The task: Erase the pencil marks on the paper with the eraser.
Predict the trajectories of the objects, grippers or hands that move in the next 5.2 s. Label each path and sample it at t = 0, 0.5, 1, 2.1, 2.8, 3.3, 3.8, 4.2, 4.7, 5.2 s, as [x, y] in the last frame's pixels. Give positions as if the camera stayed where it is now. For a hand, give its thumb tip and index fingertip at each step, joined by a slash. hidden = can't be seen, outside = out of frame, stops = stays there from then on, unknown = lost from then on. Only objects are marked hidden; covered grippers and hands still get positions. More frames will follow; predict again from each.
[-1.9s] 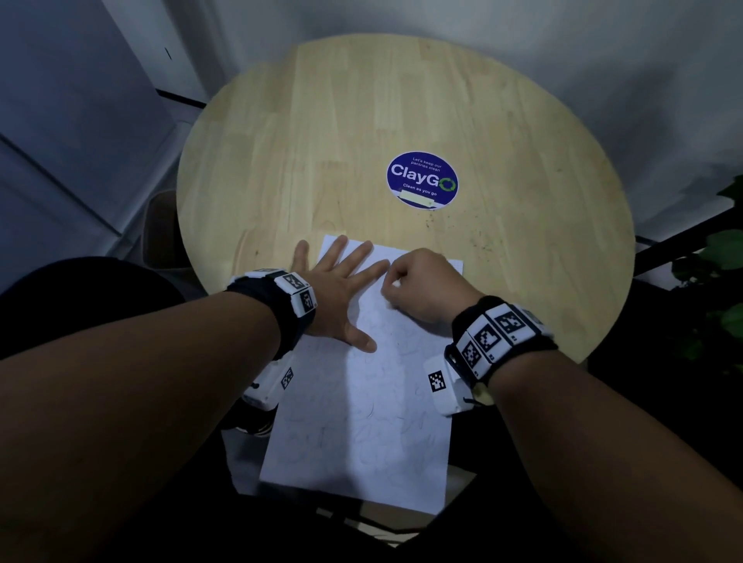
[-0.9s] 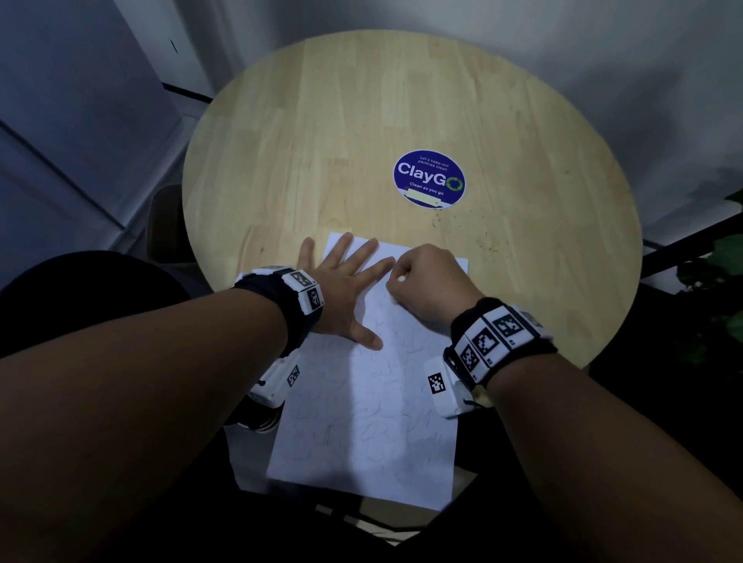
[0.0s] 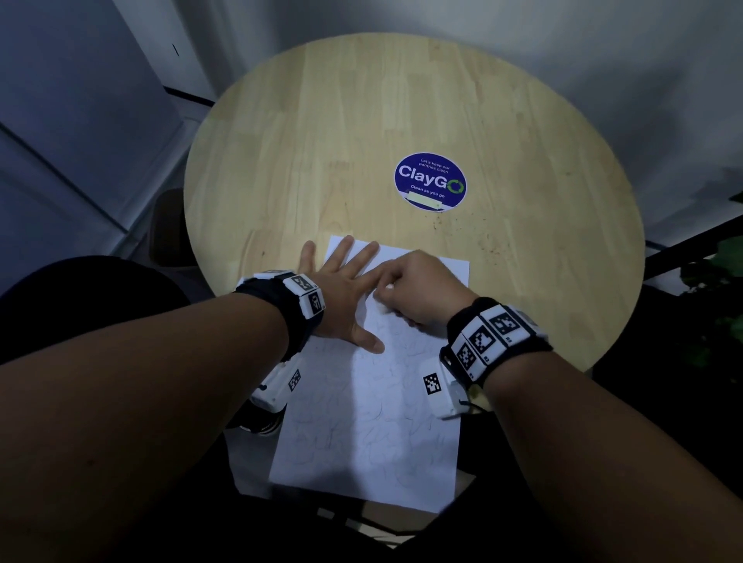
small white eraser: [382, 305] [376, 318] [390, 293] [391, 293] [408, 269] [450, 232] [440, 240] [435, 255] [381, 289] [374, 286]
left hand: [384, 349]/[390, 260] [384, 350]/[388, 261] [384, 349]/[389, 259] [383, 349]/[388, 259] [370, 333]/[369, 249] [342, 347]/[355, 254] [344, 348]/[356, 255] [354, 341]/[359, 255] [376, 335]/[366, 251] [375, 338]/[367, 253]
right hand: [388, 296]/[382, 303] [383, 308]/[376, 314] [390, 283]/[385, 291] [393, 282]/[387, 290] [413, 258]/[413, 272] [455, 230]/[447, 231] [452, 236]/[442, 241] [439, 234]/[435, 238] [378, 278]/[378, 283] [375, 275]/[373, 280]

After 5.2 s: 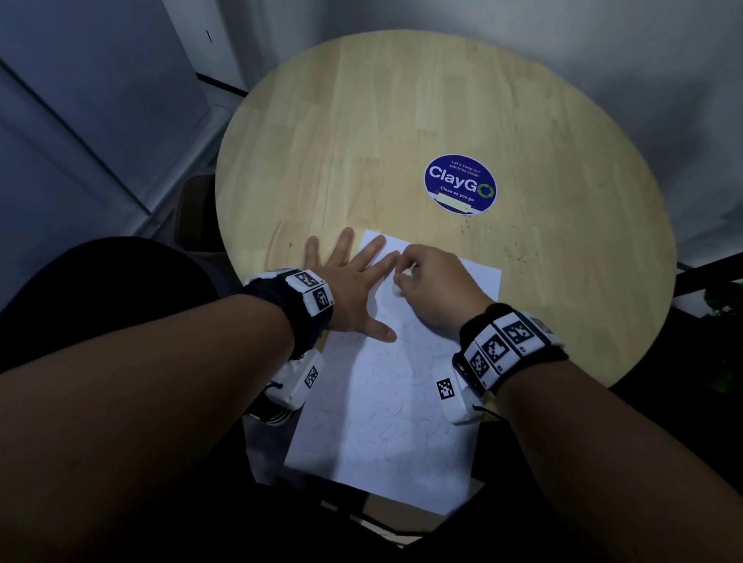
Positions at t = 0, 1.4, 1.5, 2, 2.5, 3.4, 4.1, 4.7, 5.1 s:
small white eraser: [399, 286] [390, 300] [397, 289] [403, 289] [399, 305] [405, 293] [459, 241] [394, 281] [443, 253]
white paper sheet with pencil marks: [399, 367] [399, 367] [399, 367] [399, 367] [399, 367] [399, 367] [399, 367] [399, 367] [415, 363]
left hand: [397, 337]/[393, 252] [398, 339]/[394, 253] [397, 339]/[395, 253] [398, 339]/[394, 253] [397, 340]/[395, 253] [398, 339]/[396, 254] [398, 342]/[394, 254] [397, 346]/[393, 250] [376, 324]/[380, 242]
right hand: [401, 274]/[399, 279] [398, 284]/[388, 295] [402, 276]/[394, 286] [406, 277]/[400, 285] [402, 287]/[396, 297] [406, 278]/[400, 288] [470, 240]/[459, 241] [403, 266]/[396, 273] [452, 250]/[443, 252]

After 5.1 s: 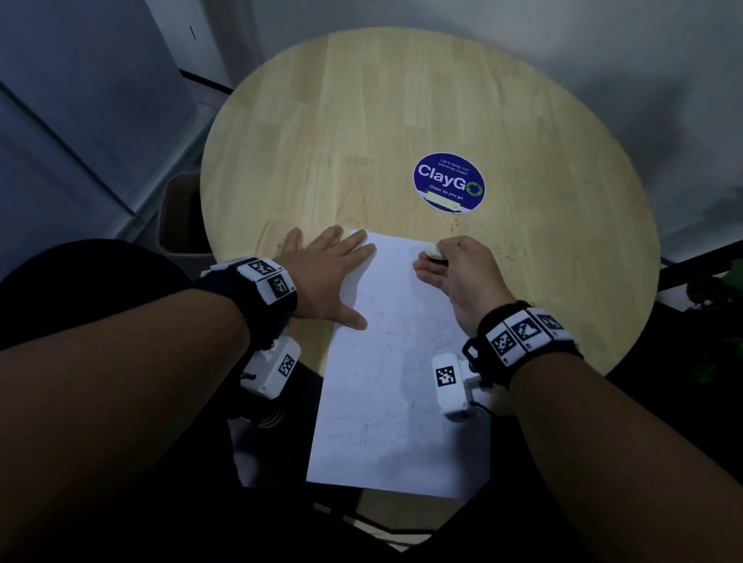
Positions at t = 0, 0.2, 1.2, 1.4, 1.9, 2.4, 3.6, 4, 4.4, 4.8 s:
small white eraser: [433, 252] [434, 260] [378, 292] [371, 307] [371, 310] [377, 289] [388, 295] [379, 322] [387, 292] [385, 319]
left hand: [367, 324]/[369, 241] [371, 343]/[381, 254] [374, 349]/[383, 252] stops
right hand: [442, 249]/[433, 251] [444, 254]/[438, 260] [380, 278]/[374, 286] [377, 297]/[369, 302] [380, 302]/[374, 308] [384, 280]/[374, 286] [387, 275]/[384, 283] [385, 310]/[384, 317] [390, 277]/[386, 284] [390, 301]/[388, 306]

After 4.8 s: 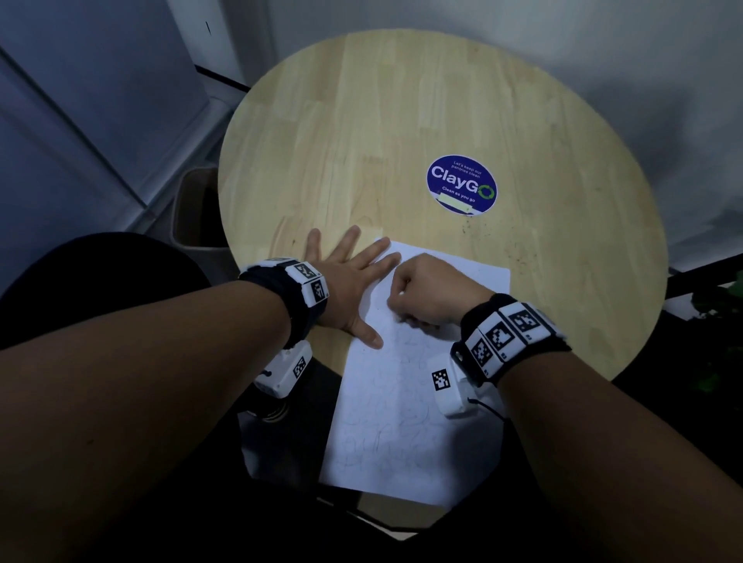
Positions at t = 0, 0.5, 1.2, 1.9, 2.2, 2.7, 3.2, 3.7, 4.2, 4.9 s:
small white eraser: [397, 317] [403, 293] [389, 311] [391, 299] [440, 245] [396, 276] [404, 264] [384, 292] [380, 310] [378, 316]
white paper sheet with pencil marks: [419, 368] [419, 368] [419, 368] [419, 368] [419, 368] [426, 361] stops
left hand: [384, 347]/[393, 253] [383, 346]/[394, 252] [383, 347]/[394, 254] [384, 349]/[389, 244] [384, 349]/[386, 239] [376, 347]/[389, 241] [376, 341]/[394, 258] stops
right hand: [402, 299]/[400, 305] [406, 281]/[404, 285] [395, 300]/[393, 303] [392, 284]/[391, 296] [446, 238]/[440, 239] [402, 268]/[395, 274] [412, 255]/[407, 262] [391, 279]/[390, 287] [385, 297]/[381, 302] [383, 305]/[380, 308]

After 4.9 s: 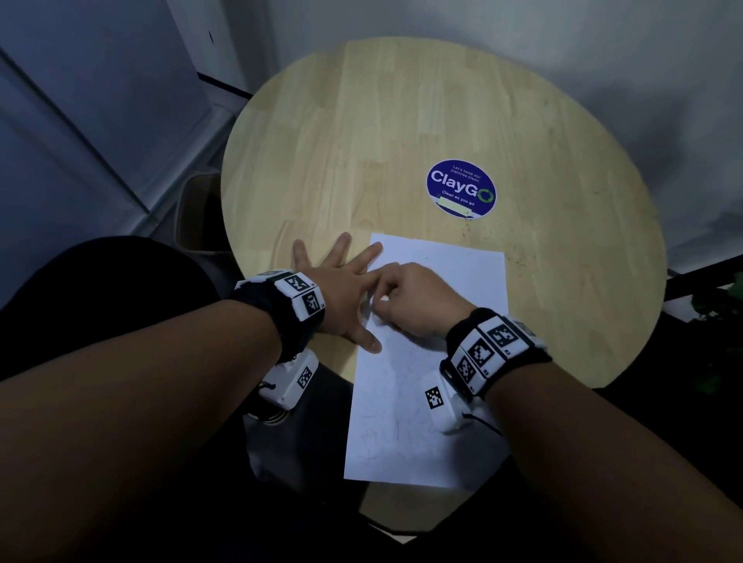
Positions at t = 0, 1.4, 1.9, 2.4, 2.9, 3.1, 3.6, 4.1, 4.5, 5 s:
small white eraser: [380, 318] [390, 319] [402, 297] [397, 304] [397, 295] [394, 317] [405, 306] [398, 309] [404, 309] [406, 309]
white paper sheet with pencil marks: [431, 358] [431, 358] [421, 360] [419, 361] stops
left hand: [381, 352]/[394, 265] [380, 352]/[394, 262] [403, 343]/[403, 266] [401, 347]/[403, 265] [399, 346]/[404, 262] stops
right hand: [384, 307]/[381, 310] [393, 315]/[396, 317] [407, 288]/[408, 294] [400, 291]/[398, 295] [401, 285]/[399, 289] [399, 306]/[396, 311] [408, 291]/[408, 296] [405, 299]/[400, 303] [411, 299]/[408, 303] [413, 295]/[409, 299]

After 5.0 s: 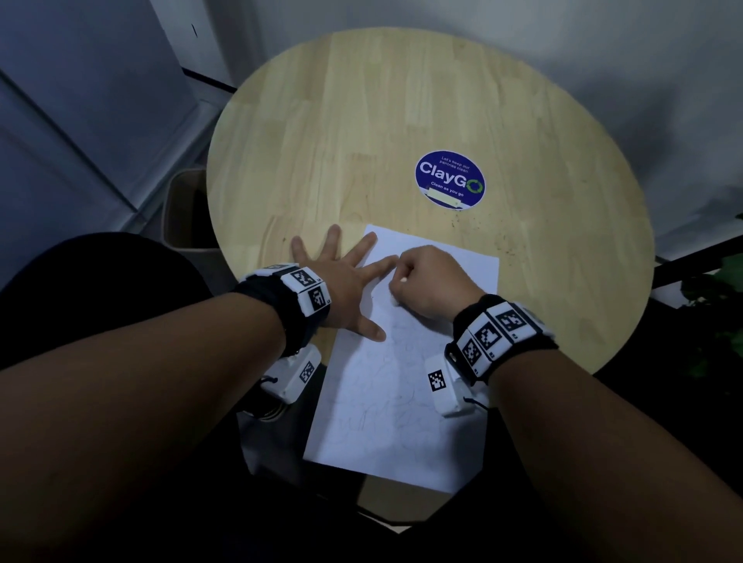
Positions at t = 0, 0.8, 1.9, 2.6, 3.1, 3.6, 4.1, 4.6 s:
small white eraser: [396, 301] [396, 320] [380, 276] [415, 245] [391, 277] [419, 277] [397, 307] [404, 292]
left hand: [386, 340]/[395, 255] [385, 341]/[395, 256] [391, 337]/[384, 244] [364, 354]/[370, 240] [364, 354]/[376, 243] [388, 337]/[392, 249] [397, 342]/[398, 252] [395, 345]/[403, 258]
right hand: [403, 287]/[399, 291] [401, 310]/[400, 312] [387, 267]/[379, 281] [418, 242]/[408, 244] [389, 273]/[381, 279] [428, 265]/[425, 272] [398, 294]/[398, 297] [406, 280]/[406, 285]

